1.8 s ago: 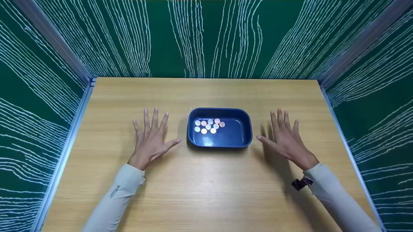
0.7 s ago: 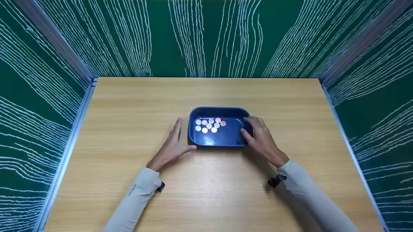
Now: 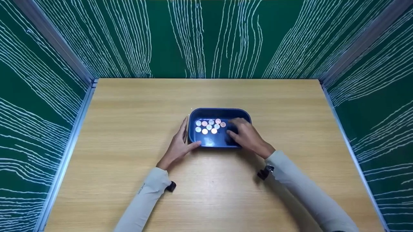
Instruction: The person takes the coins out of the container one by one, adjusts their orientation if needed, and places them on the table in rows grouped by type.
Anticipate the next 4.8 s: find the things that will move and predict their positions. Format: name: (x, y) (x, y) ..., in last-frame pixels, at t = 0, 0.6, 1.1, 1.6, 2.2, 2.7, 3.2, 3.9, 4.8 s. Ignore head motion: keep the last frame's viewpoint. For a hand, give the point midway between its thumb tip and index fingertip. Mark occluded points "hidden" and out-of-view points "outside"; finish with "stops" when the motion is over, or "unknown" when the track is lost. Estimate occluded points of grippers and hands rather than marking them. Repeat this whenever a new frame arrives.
copper coin: (223, 124) (223, 124) (222, 124) (222, 127) (230, 125) (251, 126) (256, 139) (237, 153) (211, 156)
right hand: (236, 125) (231, 125) (231, 123) (231, 126) (238, 125) (259, 126) (263, 138) (244, 152) (219, 155)

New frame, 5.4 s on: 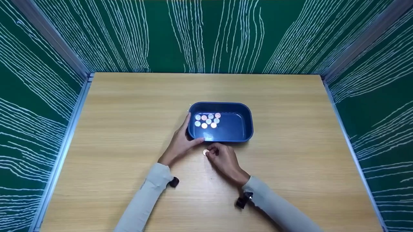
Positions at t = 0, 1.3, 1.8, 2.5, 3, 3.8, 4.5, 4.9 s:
copper coin: (214, 125) (214, 125) (214, 125) (214, 125) (214, 126) (216, 125) (220, 137) (221, 145)
right hand: (215, 150) (232, 125) (228, 126) (222, 125) (222, 125) (225, 124) (230, 136) (231, 144)

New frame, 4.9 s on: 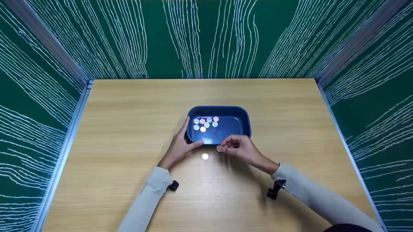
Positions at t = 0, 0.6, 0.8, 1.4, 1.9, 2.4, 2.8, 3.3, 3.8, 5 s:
copper coin: (219, 148) (216, 157) (216, 158) stops
right hand: (229, 147) (226, 156) (225, 157) (223, 156) (223, 158) (234, 150) (236, 136) (234, 125) (230, 122) (223, 124)

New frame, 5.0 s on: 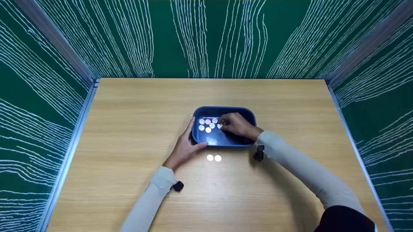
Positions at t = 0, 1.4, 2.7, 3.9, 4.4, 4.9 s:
silver coin: (219, 126) (223, 137) (215, 164) (210, 165) stops
right hand: (228, 125) (232, 136) (224, 162) (218, 163) (220, 162) (228, 156)

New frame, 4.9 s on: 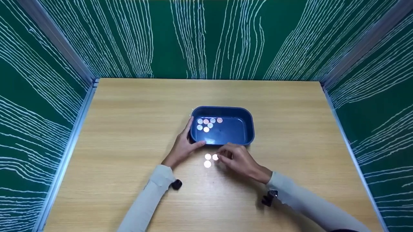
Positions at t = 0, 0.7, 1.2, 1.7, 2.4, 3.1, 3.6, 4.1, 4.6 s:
copper coin: (219, 120) (219, 120) (219, 120) (219, 120) (219, 120) (221, 126) (222, 129) (224, 131) (225, 139)
right hand: (226, 154) (235, 137) (237, 125) (235, 121) (229, 120) (229, 125) (230, 127) (232, 130) (232, 138)

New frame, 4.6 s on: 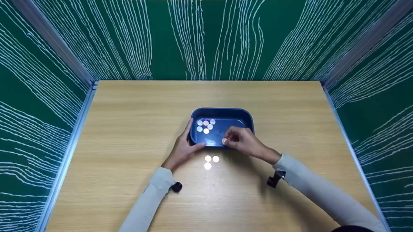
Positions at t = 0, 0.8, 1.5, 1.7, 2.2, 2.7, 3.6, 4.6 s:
copper coin: (225, 141) (225, 154) (224, 161) stops
right hand: (232, 140) (233, 153) (232, 160) (232, 159) (232, 157) (232, 157) (241, 143) (228, 126)

